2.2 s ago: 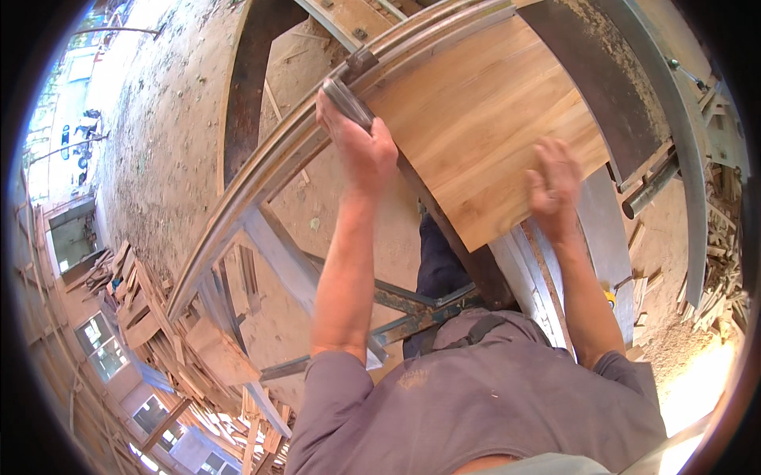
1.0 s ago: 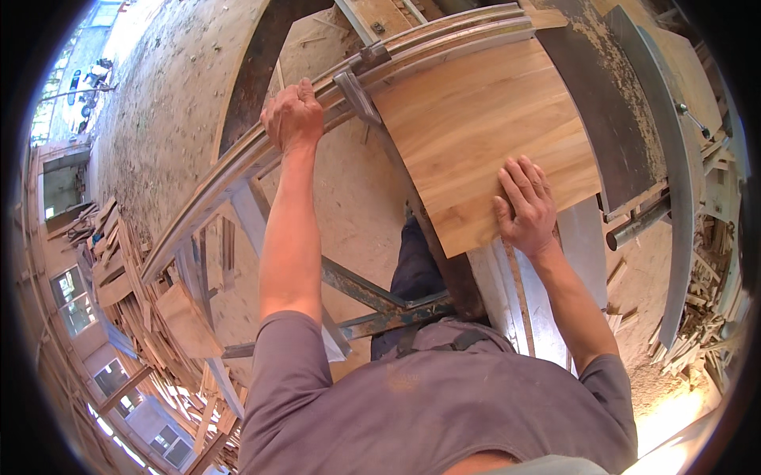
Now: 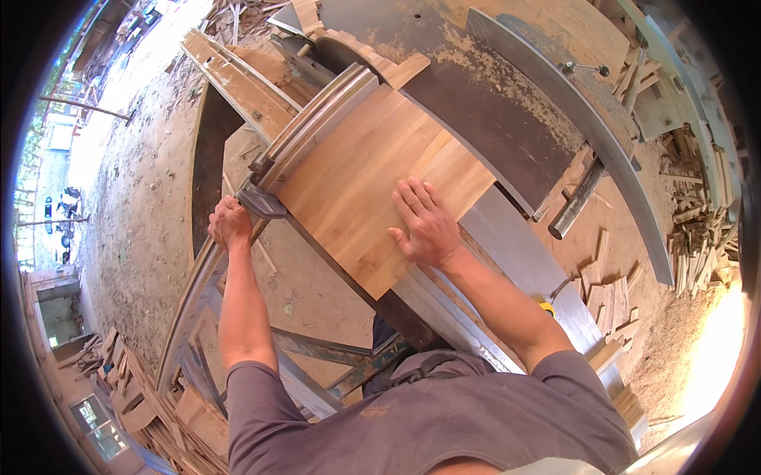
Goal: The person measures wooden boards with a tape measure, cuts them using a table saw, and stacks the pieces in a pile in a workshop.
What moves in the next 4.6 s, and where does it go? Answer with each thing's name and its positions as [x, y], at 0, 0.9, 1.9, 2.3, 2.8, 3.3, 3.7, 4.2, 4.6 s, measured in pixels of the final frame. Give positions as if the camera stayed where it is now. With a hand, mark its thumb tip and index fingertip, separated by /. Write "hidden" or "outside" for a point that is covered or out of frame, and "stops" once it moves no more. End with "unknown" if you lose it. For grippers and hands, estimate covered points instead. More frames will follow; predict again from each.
square wooden panel: [380, 184] [381, 186] [377, 188] [383, 192] [381, 190] [385, 194] [386, 208] [425, 288] [440, 300]
yellow tape measure: [546, 309] hidden hidden hidden hidden hidden hidden [543, 315] [524, 330]
sliding saw table with crosscut fence: [238, 214] [231, 210] [236, 213] [241, 209] [240, 218] [246, 223] [249, 229] stops
left hand: [227, 198]/[229, 203] [220, 193]/[219, 194] [223, 191]/[226, 196] [233, 191]/[233, 195] [243, 199]/[231, 192] [253, 205]/[239, 197] [294, 217]/[259, 213] [345, 276]/[321, 247] [451, 324]/[450, 300]
right hand: [394, 231]/[399, 194] [391, 230]/[397, 187] [398, 220]/[400, 180] [402, 221]/[403, 182] [420, 205]/[424, 172] [460, 168]/[477, 150] [462, 206]/[485, 177] [539, 322]/[549, 300] [515, 340]/[529, 316]

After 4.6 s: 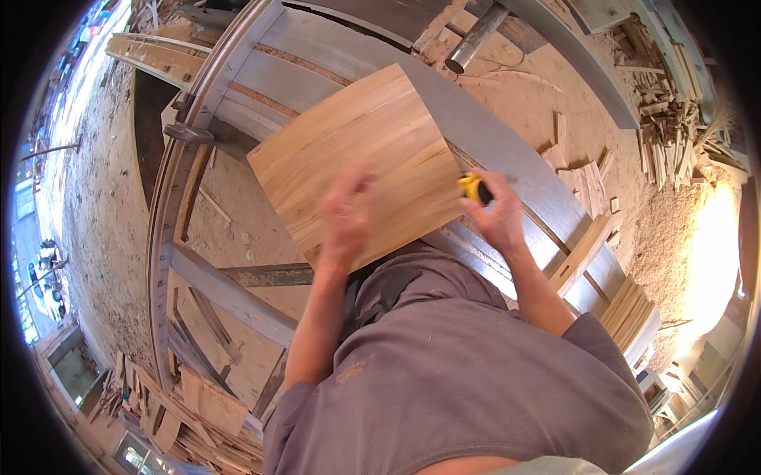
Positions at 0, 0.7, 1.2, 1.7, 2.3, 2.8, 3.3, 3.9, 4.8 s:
square wooden panel: [357, 166] [357, 166] [362, 173] [363, 172] [357, 178] [348, 170] [371, 188] stops
yellow tape measure: [474, 189] [431, 118] [445, 70] [438, 71] [429, 93] [523, 234] [529, 243] stops
narrow wooden strip with tenon ends: [581, 254] [581, 254] [581, 254] [581, 254] [581, 254] [581, 254] [641, 262] [388, 218] [325, 128]
left hand: [376, 191]/[368, 163] [268, 170]/[249, 157] [249, 168]/[233, 170] [246, 173]/[233, 175] [243, 197]/[250, 199] [277, 226]/[284, 222] [289, 239]/[277, 223] [298, 202]/[302, 194] [255, 178]/[228, 170]
right hand: [466, 203]/[476, 172] [431, 125]/[424, 110] [445, 67]/[438, 64] [440, 68]/[435, 65] [433, 90]/[427, 87] [535, 235]/[556, 223] [555, 249]/[583, 226] [477, 146]/[482, 126] [428, 64]/[421, 47]

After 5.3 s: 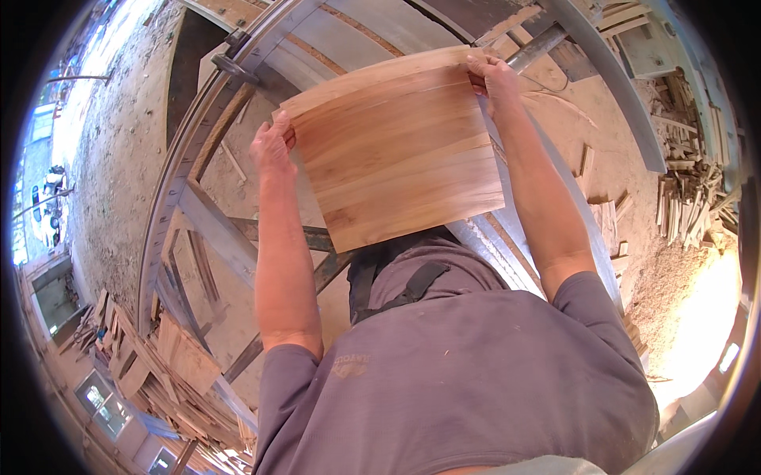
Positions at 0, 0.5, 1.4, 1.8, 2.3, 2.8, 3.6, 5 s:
narrow wooden strip with tenon ends: [375, 77] [375, 77] [373, 78] [377, 75] [365, 79] [364, 79] [380, 73] [335, 141]
left hand: [284, 111]/[273, 120] [279, 114]/[262, 127] [283, 113]/[269, 123] [279, 117]/[265, 126] [268, 120]/[267, 123] [259, 125]/[263, 127] [259, 126]/[264, 127] [364, 142]/[358, 136]
right hand: [465, 58]/[470, 56] [468, 55]/[471, 58] [466, 57]/[483, 61] [477, 63]/[480, 58] [390, 127]/[384, 96] [376, 90]/[365, 61] [464, 94]/[482, 69] [417, 159]/[403, 174]

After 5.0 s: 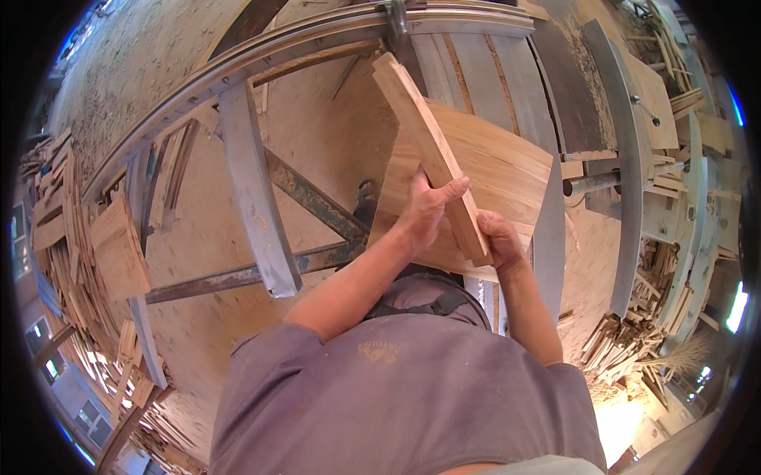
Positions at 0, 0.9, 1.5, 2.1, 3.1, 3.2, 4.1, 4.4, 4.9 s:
narrow wooden strip with tenon ends: [430, 154] [373, 120] [352, 115] [397, 124] [480, 133] [483, 128] stops
left hand: [464, 177]/[451, 164] [417, 151]/[389, 121] [361, 169]/[387, 121] [412, 137]/[418, 131] [373, 95]/[372, 94] [381, 89]/[376, 85] [381, 94]/[345, 84] stops
right hand: [483, 214]/[458, 215] [459, 214]/[445, 205] [441, 220]/[422, 203] [426, 240]/[420, 217] [551, 168]/[547, 160] [552, 167]/[547, 159] [544, 173]/[549, 163] [541, 181]/[554, 166] [538, 185]/[554, 167]

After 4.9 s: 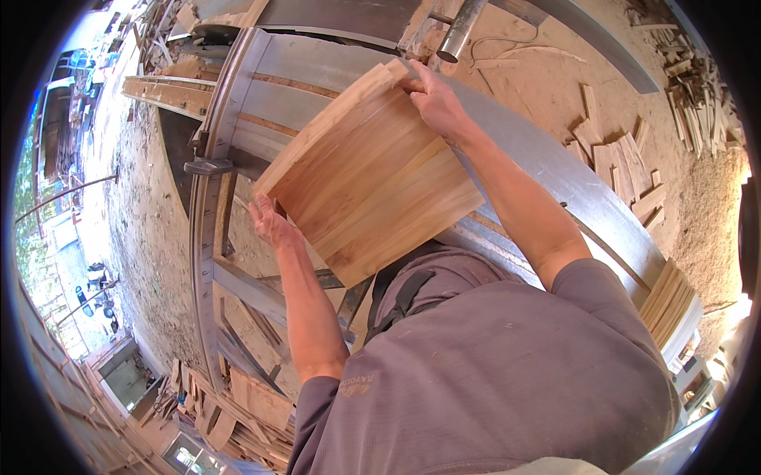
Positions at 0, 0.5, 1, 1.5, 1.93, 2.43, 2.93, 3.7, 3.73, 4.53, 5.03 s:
narrow wooden strip with tenon ends: [327, 121] [319, 127] [317, 152] [278, 193] [276, 220] [233, 203] [226, 212] [616, 228] [618, 233] [607, 238] [607, 238]
metal flip stop: [208, 166] [208, 166] [208, 166] [208, 166] [208, 166] [208, 166] [208, 166] [222, 162] [222, 163] [223, 160] [206, 165]
left hand: [258, 195]/[252, 202] [263, 201]/[271, 198] [273, 190]/[268, 196] [297, 183]/[287, 179] [295, 201]/[276, 217] [243, 194]/[227, 196] [260, 198]/[238, 200] [206, 128]/[198, 127] [205, 129]/[199, 128] [205, 136]/[202, 134] [322, 224]/[321, 217]
right hand: [415, 96]/[412, 62] [411, 98]/[409, 62] [404, 99]/[405, 80] [362, 202]/[376, 201] [380, 237]/[382, 222] [412, 217]/[404, 205] [403, 222]/[394, 200] [602, 285]/[630, 264] [602, 290]/[630, 270] [530, 204]/[530, 175] [484, 192]/[493, 171]

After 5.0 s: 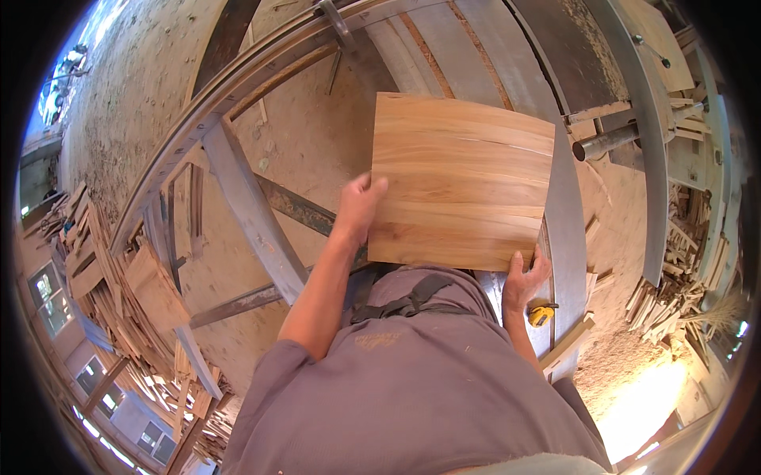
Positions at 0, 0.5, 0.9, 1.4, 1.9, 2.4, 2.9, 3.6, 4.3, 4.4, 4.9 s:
square wooden panel: [460, 182] [480, 98] [459, 78] [454, 76] [458, 74] [475, 109] [496, 133] [499, 131] [483, 113] [475, 99] [455, 76]
left hand: [381, 176]/[376, 165] [404, 109]/[414, 104] [403, 108]/[396, 102] [346, 63]/[323, 41] [284, 24]/[281, 35] [426, 120]/[387, 79] [401, 107]/[381, 95] [382, 54]/[407, 61] [404, 90]/[398, 78] [399, 75]/[391, 65] [458, 153]/[438, 112]
right hand: [519, 256]/[535, 246] [570, 149]/[573, 150] [555, 93]/[559, 96] [544, 95]/[555, 87] [477, 111]/[483, 86] [549, 132]/[569, 118] [571, 164]/[590, 154] [573, 161]/[589, 152] [562, 146]/[582, 140] [556, 131]/[576, 124] [537, 96]/[556, 85]

